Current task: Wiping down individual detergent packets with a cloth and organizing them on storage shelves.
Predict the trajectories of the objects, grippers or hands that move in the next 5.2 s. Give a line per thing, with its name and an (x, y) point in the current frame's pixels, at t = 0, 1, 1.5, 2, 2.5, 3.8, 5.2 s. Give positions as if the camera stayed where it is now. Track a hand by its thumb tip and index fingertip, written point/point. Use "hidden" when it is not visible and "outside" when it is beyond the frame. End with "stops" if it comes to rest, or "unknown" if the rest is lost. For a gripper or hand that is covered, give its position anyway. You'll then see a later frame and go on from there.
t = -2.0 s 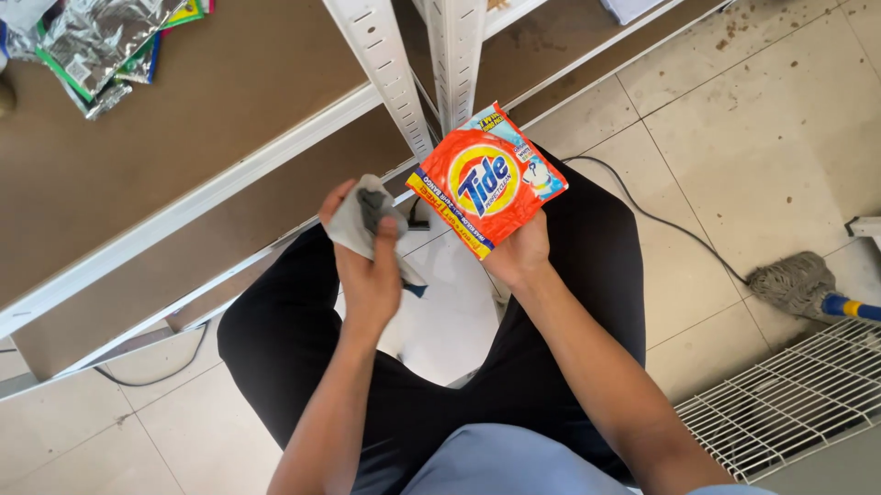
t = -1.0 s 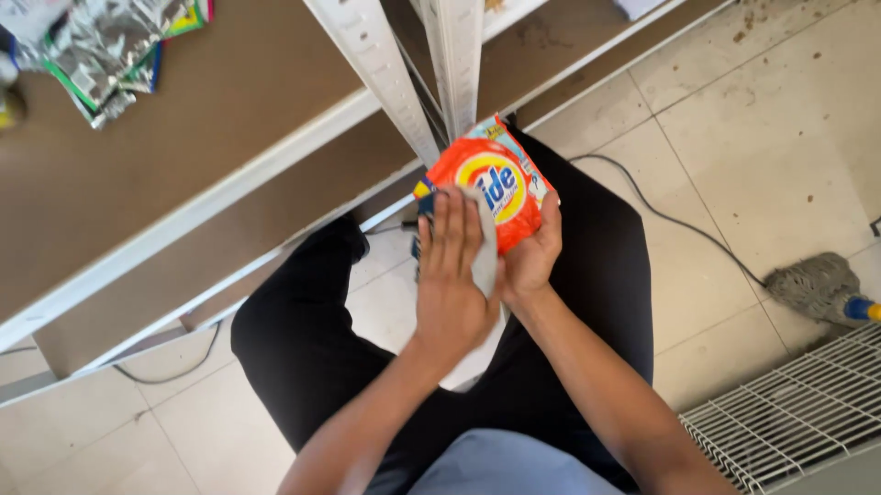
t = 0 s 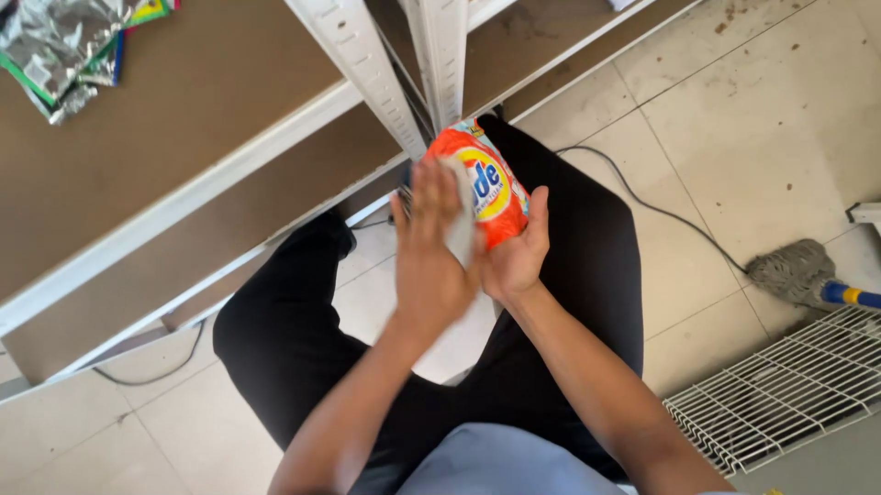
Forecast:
orange Tide detergent packet: (475, 186) (487, 173) (472, 188) (439, 186) (428, 192) (456, 178) (462, 174)
grey and blue striped cloth: (443, 209) (490, 246) (450, 206) (383, 220) (356, 228) (424, 198) (452, 202)
left hand: (490, 242)/(458, 181) (510, 275)/(498, 208) (498, 257)/(490, 191) (395, 200)/(392, 165) (380, 204)/(372, 174) (487, 215)/(455, 158) (459, 252)/(505, 207)
right hand: (547, 189)/(470, 174) (563, 185)/(480, 174) (552, 185)/(457, 174) (461, 207)/(436, 191) (475, 189)/(428, 166) (520, 183)/(462, 166) (567, 174)/(465, 159)

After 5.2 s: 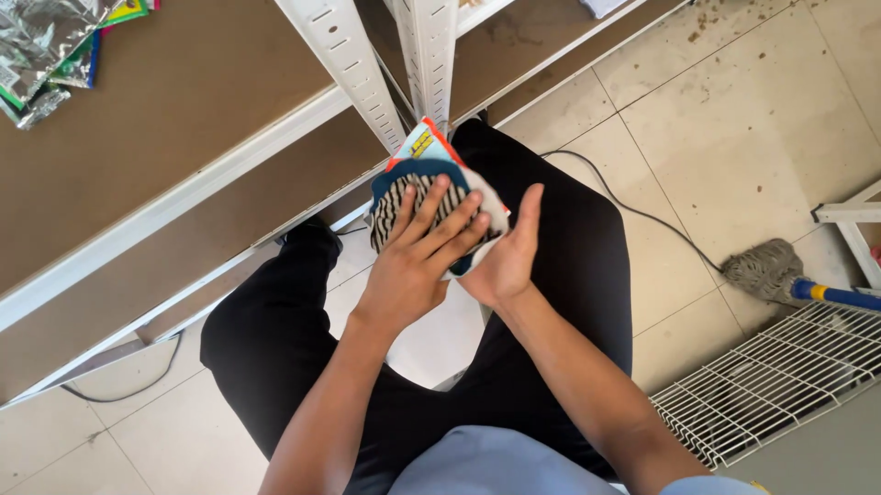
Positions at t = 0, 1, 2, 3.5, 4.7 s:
orange Tide detergent packet: (443, 186) (416, 236) (445, 186) (429, 181) (420, 226)
grey and blue striped cloth: (434, 213) (366, 187) (379, 187) (417, 217) (284, 204)
left hand: (441, 264)/(486, 218) (380, 178)/(374, 171) (434, 199)/(399, 151) (477, 259)/(480, 203) (254, 170)/(303, 183)
right hand: (546, 186)/(446, 171) (449, 238)/(408, 198) (475, 202)/(431, 181) (516, 196)/(445, 178) (446, 208)/(417, 199)

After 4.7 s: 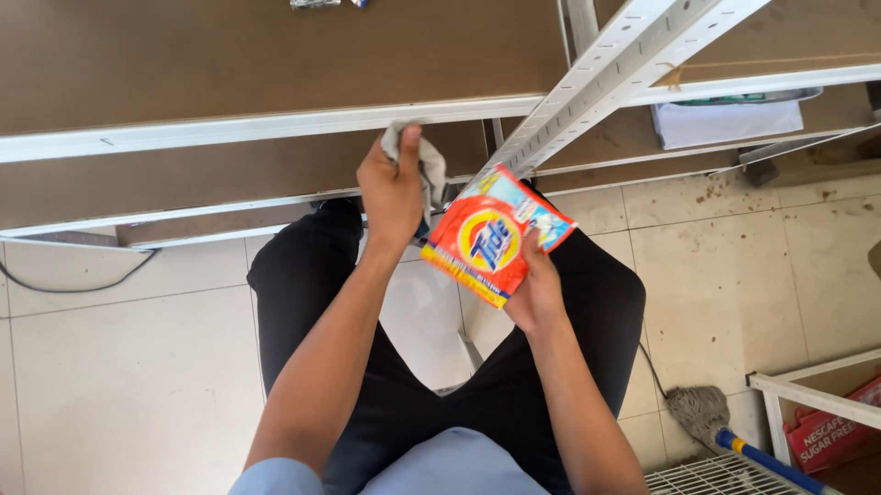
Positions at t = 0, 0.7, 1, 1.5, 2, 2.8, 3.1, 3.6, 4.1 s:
orange Tide detergent packet: (496, 238) (477, 201) (529, 242) (534, 240) (535, 247) (549, 238) (546, 240) (539, 234) (545, 241)
grey and blue striped cloth: (417, 168) (474, 265) (479, 264) (522, 237) (524, 243) (532, 265) (511, 244) (519, 261) (519, 239)
left hand: (421, 131)/(433, 160) (487, 197)/(488, 189) (517, 241)/(513, 241) (531, 247)/(520, 204) (562, 283)/(557, 228) (552, 304)/(567, 255) (522, 278)/(547, 236) (518, 292)/(555, 259) (505, 285)/(561, 277)
right hand: (531, 231)/(498, 217) (474, 265)/(473, 247) (528, 238)/(504, 223) (548, 240)/(522, 213) (549, 241)/(520, 209) (561, 251)/(527, 227) (559, 243)/(530, 210) (558, 251)/(522, 228) (565, 244)/(528, 218)

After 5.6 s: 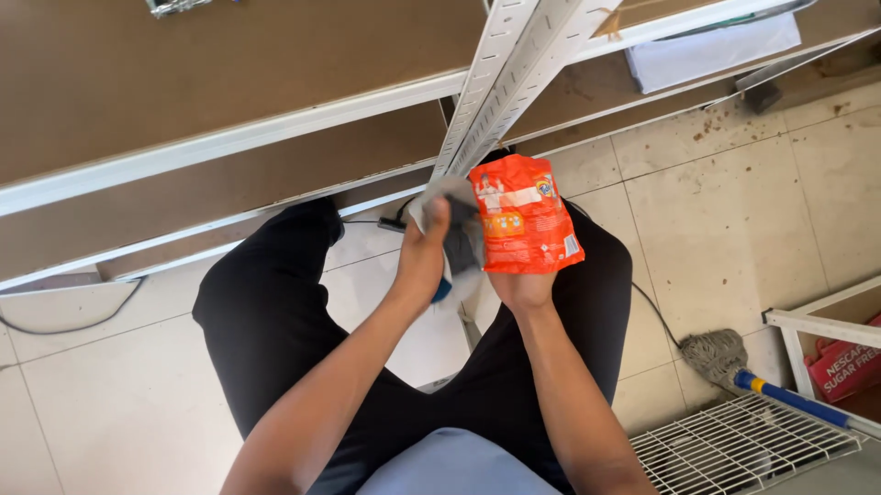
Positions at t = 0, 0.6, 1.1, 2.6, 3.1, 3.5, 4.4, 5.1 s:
orange Tide detergent packet: (523, 216) (504, 219) (497, 220) (533, 204) (513, 210) (476, 257) (494, 219) (450, 240)
grey and blue striped cloth: (452, 234) (433, 247) (475, 191) (514, 239) (500, 238) (479, 172) (431, 223) (361, 232)
left hand: (443, 199)/(453, 188) (472, 224)/(471, 210) (494, 236)/(487, 176) (521, 298)/(552, 248) (515, 309)/(552, 265) (496, 217)/(497, 161) (455, 232)/(457, 192) (391, 225)/(403, 190)
right hand: (535, 214)/(506, 184) (564, 208)/(518, 180) (573, 224)/(490, 192) (619, 236)/(532, 198) (599, 239)/(520, 208) (541, 246)/(474, 214) (410, 283)/(470, 197) (481, 236)/(470, 200)

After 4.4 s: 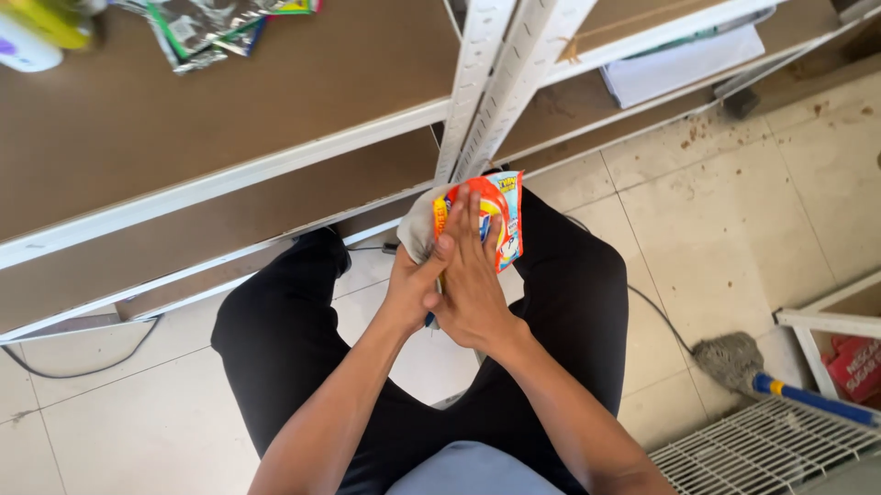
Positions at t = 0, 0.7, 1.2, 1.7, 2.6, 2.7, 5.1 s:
orange Tide detergent packet: (482, 223) (441, 244) hidden hidden hidden hidden hidden
grey and blue striped cloth: (424, 231) (359, 243) (374, 241) (379, 203) (407, 213) (405, 218) hidden
left hand: (446, 237)/(447, 203) (385, 233)/(395, 202) (370, 212)/(377, 197) (388, 197)/(385, 178) (417, 214)/(416, 193) (414, 215)/(414, 196) unknown
right hand: (408, 289)/(457, 203) (469, 237)/(457, 206) unknown

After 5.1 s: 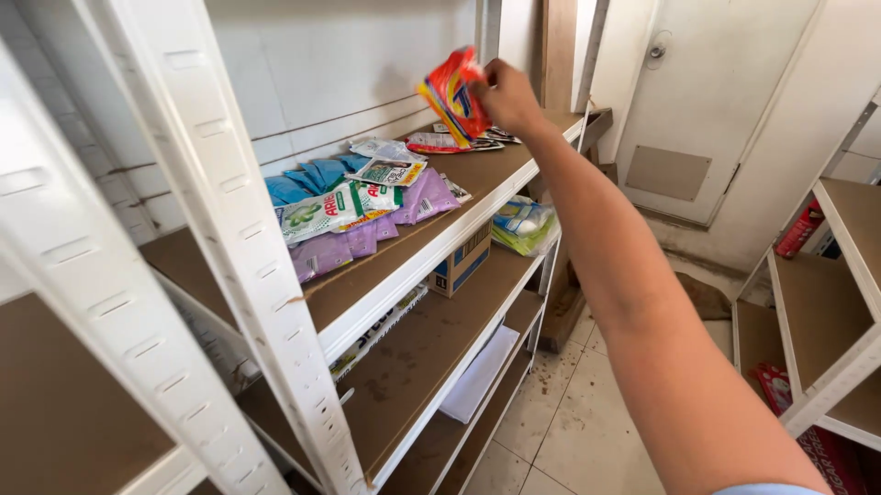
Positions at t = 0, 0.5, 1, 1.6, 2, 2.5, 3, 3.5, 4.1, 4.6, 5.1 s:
orange Tide detergent packet: (456, 96) (539, 338) outside outside outside outside outside outside outside outside outside
right hand: (473, 87)/(483, 85) (575, 305)/(535, 294) outside outside outside outside outside outside outside outside outside

